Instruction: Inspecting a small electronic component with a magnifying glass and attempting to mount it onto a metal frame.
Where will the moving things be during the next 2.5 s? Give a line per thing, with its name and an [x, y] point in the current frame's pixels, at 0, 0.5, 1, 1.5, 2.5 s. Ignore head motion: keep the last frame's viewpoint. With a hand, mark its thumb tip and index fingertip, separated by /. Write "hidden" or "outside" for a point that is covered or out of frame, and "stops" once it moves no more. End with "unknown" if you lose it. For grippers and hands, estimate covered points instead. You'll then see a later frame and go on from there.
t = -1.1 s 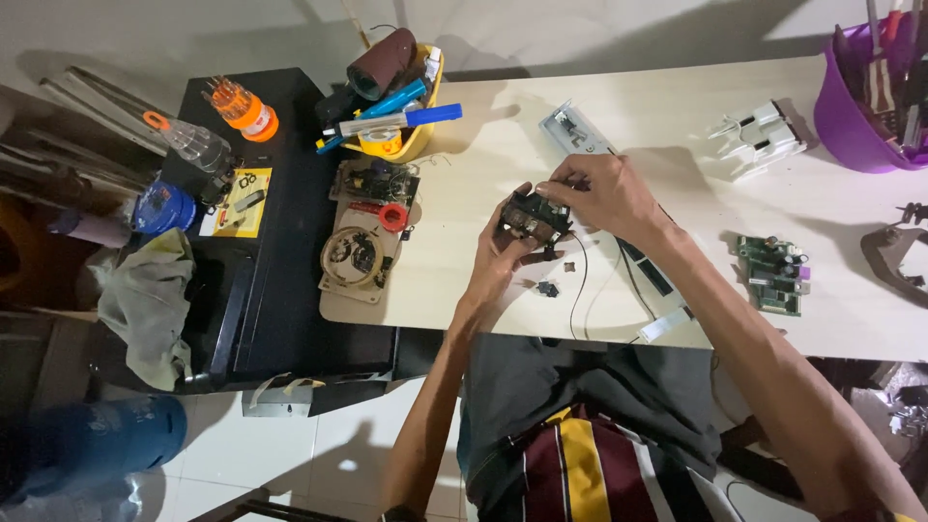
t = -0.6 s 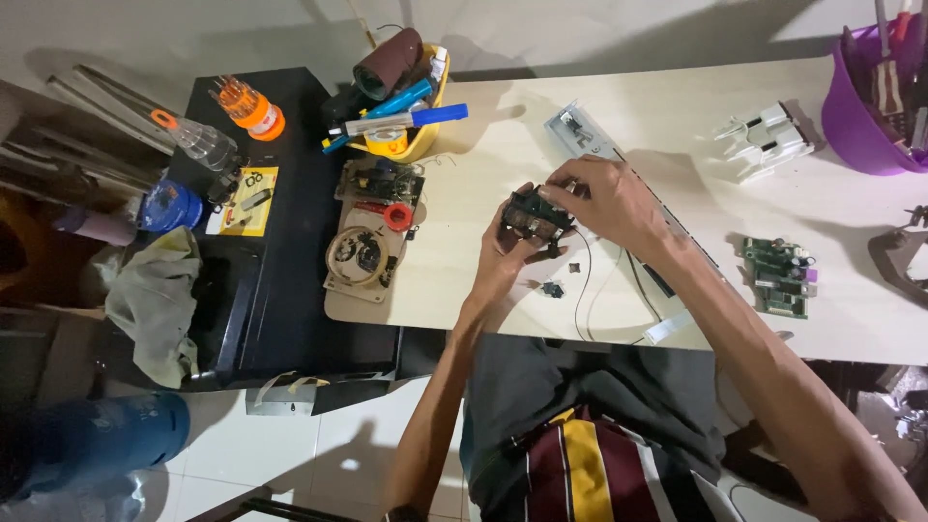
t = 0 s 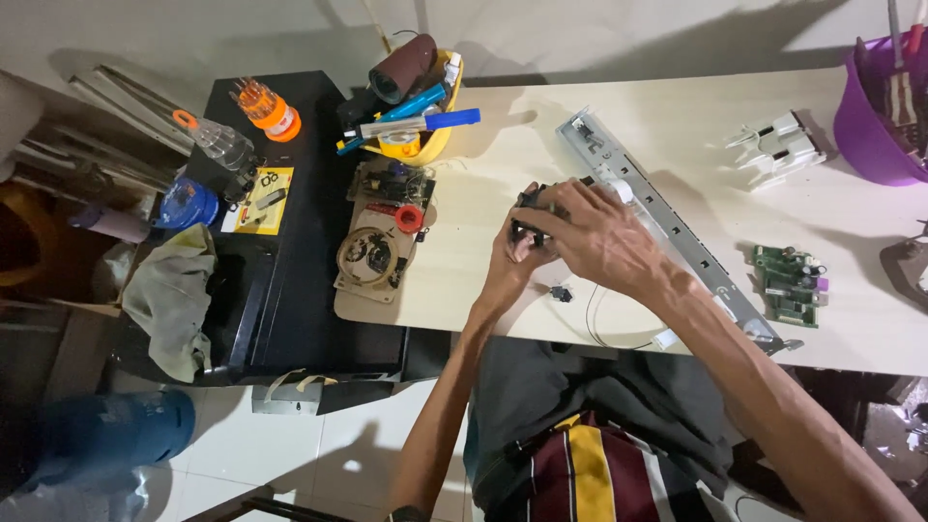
right hand: [546, 233]/[520, 210] [537, 238]/[530, 220] [549, 230]/[545, 207] [559, 210]/[546, 184] [552, 212]/[549, 178]

